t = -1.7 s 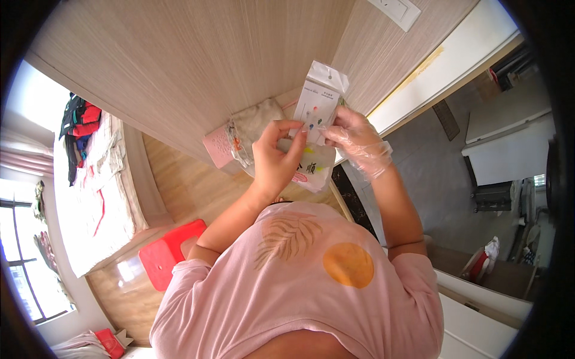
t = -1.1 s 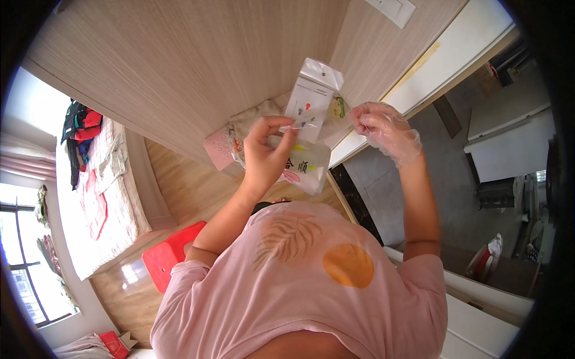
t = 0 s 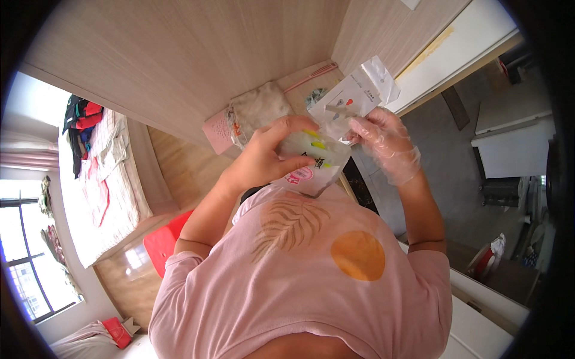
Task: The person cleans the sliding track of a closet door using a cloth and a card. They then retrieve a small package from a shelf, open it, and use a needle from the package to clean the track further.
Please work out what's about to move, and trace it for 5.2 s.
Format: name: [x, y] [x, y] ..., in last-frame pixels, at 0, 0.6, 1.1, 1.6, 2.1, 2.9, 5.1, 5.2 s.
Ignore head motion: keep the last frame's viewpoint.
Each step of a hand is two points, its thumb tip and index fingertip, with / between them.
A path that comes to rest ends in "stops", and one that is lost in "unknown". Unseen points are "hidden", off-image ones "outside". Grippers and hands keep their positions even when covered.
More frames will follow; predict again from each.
white needle card packet: [352, 101] [350, 108] [348, 110] [341, 132] [340, 140] [336, 134] hidden hidden
clear plastic pouch with pink and green print: [314, 163] [315, 150] [318, 144] [323, 146] [317, 158] [329, 157] hidden hidden
long thin needle: hidden hidden hidden [355, 118] [354, 111] [353, 98] hidden hidden
left hand: [310, 157]/[314, 120] [300, 147]/[301, 132] [305, 140]/[305, 135] [312, 143]/[312, 141] [319, 141]/[318, 139] [320, 137]/[318, 137] unknown
right hand: [353, 119]/[346, 120] [346, 131]/[345, 124] [356, 124]/[359, 126] [351, 144]/[345, 129] [346, 147]/[350, 137] [360, 132]/[358, 126] [462, 171]/[467, 168] [462, 172]/[466, 168]

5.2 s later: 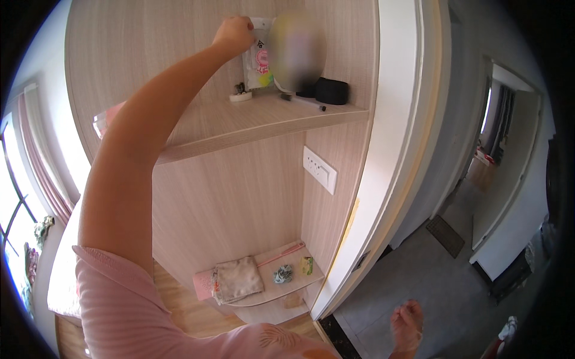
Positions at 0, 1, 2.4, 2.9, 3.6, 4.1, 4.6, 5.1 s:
crumpled gray-green cloth: [283, 274] [283, 274] [283, 274] [283, 274] [292, 270] [171, 300] [109, 284] [125, 243]
left hand: [251, 36]/[249, 27] [276, 54]/[270, 55] [199, 214]/[210, 210] [220, 306]/[226, 304] [140, 333]/[142, 333] [118, 345]/[119, 344] [101, 294]/[103, 292] [118, 245]/[119, 245]
right hand: [403, 308]/[409, 303] [396, 313]/[403, 309] [336, 304]/[336, 300] [232, 320]/[235, 318] [293, 273]/[293, 260] [175, 292]/[172, 292] [113, 275]/[110, 279] [126, 237]/[127, 240]

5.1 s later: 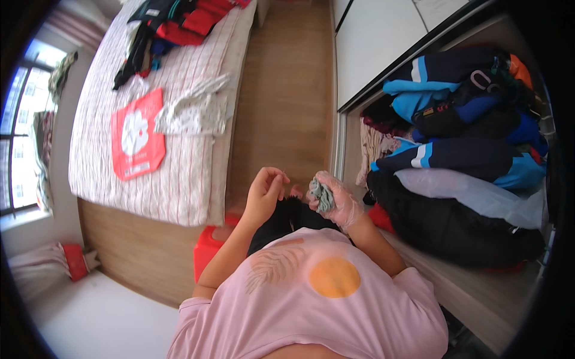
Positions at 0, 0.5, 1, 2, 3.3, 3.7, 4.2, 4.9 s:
long thin needle: hidden hidden hidden [322, 188] hidden hidden [331, 171] [330, 168]
crumpled gray-green cloth: [321, 195] [327, 170] [332, 150] [339, 175] [337, 188] [335, 187] [341, 178] [346, 172]
left hand: [280, 176]/[282, 175] [303, 122]/[322, 121] [345, 135]/[343, 145] [345, 178]/[338, 184] [339, 189]/[343, 190] [337, 186]/[340, 189] [341, 180]/[342, 183] [343, 174]/[344, 175]
right hand: [320, 175]/[316, 178] [309, 133]/[303, 137] [340, 150]/[339, 148] [321, 178]/[323, 179] [326, 184]/[326, 183] [330, 182]/[329, 180] [329, 168]/[330, 168] [329, 165]/[330, 164]

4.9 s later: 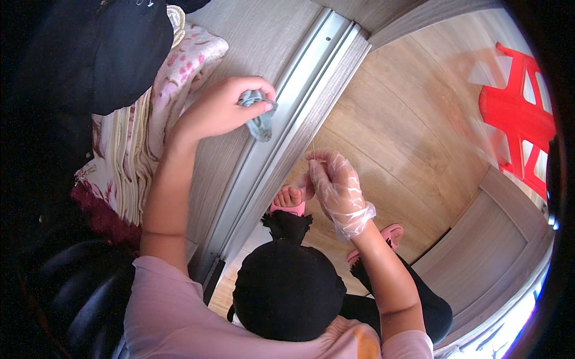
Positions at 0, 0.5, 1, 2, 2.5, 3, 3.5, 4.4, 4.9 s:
long thin needle: [314, 150] [330, 67] hidden hidden hidden hidden hidden hidden [352, 138]
crumpled gray-green cloth: [258, 114] [308, 40] [315, 25] [319, 16] [314, 16] [318, 15] [318, 23] [285, 85] [269, 57]
left hand: [270, 108]/[269, 100] [316, 31]/[311, 24] [320, 15]/[314, 10] [319, 16]/[314, 12] [319, 19]/[311, 15] [322, 17]/[311, 13] [319, 10]/[317, 4] [287, 70]/[283, 67] [272, 38]/[272, 39]
right hand: [312, 165]/[307, 162] [328, 81]/[326, 82] [328, 39]/[321, 48] [312, 42]/[318, 47] [310, 39]/[310, 44] [305, 34]/[307, 41] [344, 79]/[335, 87] [358, 148]/[351, 153] [349, 147]/[344, 151]

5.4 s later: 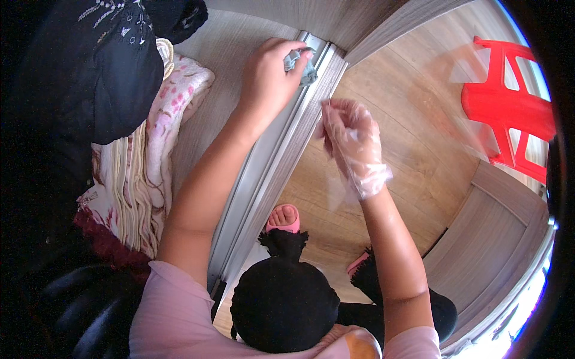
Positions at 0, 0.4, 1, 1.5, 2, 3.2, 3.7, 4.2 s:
long thin needle: hidden hidden hidden hidden [329, 72] hidden hidden [350, 162]
crumpled gray-green cloth: [301, 66] [297, 65] [306, 59] [305, 55] [316, 62] [314, 57] [314, 70] [303, 77]
left hand: [304, 56]/[301, 49] [299, 63]/[298, 51] [305, 66]/[306, 50] [302, 65]/[305, 47] [305, 61]/[311, 49] [297, 62]/[316, 42] [299, 63]/[317, 48] [303, 70]/[315, 61]
right hand: [326, 111]/[325, 107] [316, 69]/[313, 81] [313, 55]/[315, 59] [314, 57]/[314, 66] [329, 82]/[326, 92] [310, 59]/[306, 69] [327, 130]/[321, 136] [350, 171]/[344, 178]

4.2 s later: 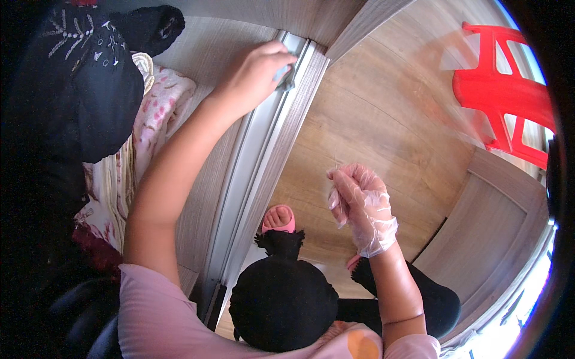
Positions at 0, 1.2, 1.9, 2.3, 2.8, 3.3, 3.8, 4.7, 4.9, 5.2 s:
long thin needle: [338, 162] [336, 168] [346, 170] [339, 174] [344, 175] [340, 172] [352, 171] [386, 147] [390, 153] [383, 148]
crumpled gray-green cloth: [286, 76] hidden [287, 67] [248, 151] [243, 153] [258, 130] [257, 90] [302, 128] [306, 140] [288, 128]
left hand: [285, 69]/[296, 59] [278, 46]/[280, 42] [286, 58]/[294, 51] [249, 142]/[258, 133] [253, 158]/[250, 143] [261, 127]/[260, 121] [264, 90]/[259, 79] [300, 131]/[301, 97] [300, 138]/[311, 106] [291, 125]/[291, 104]
right hand: [338, 171]/[333, 178] [338, 179]/[332, 183] [348, 180]/[342, 184] [342, 185]/[337, 190] [347, 183]/[340, 188] [344, 181]/[337, 186] [353, 182]/[348, 187] [372, 156]/[364, 154] [381, 161]/[368, 157] [369, 159]/[358, 157]

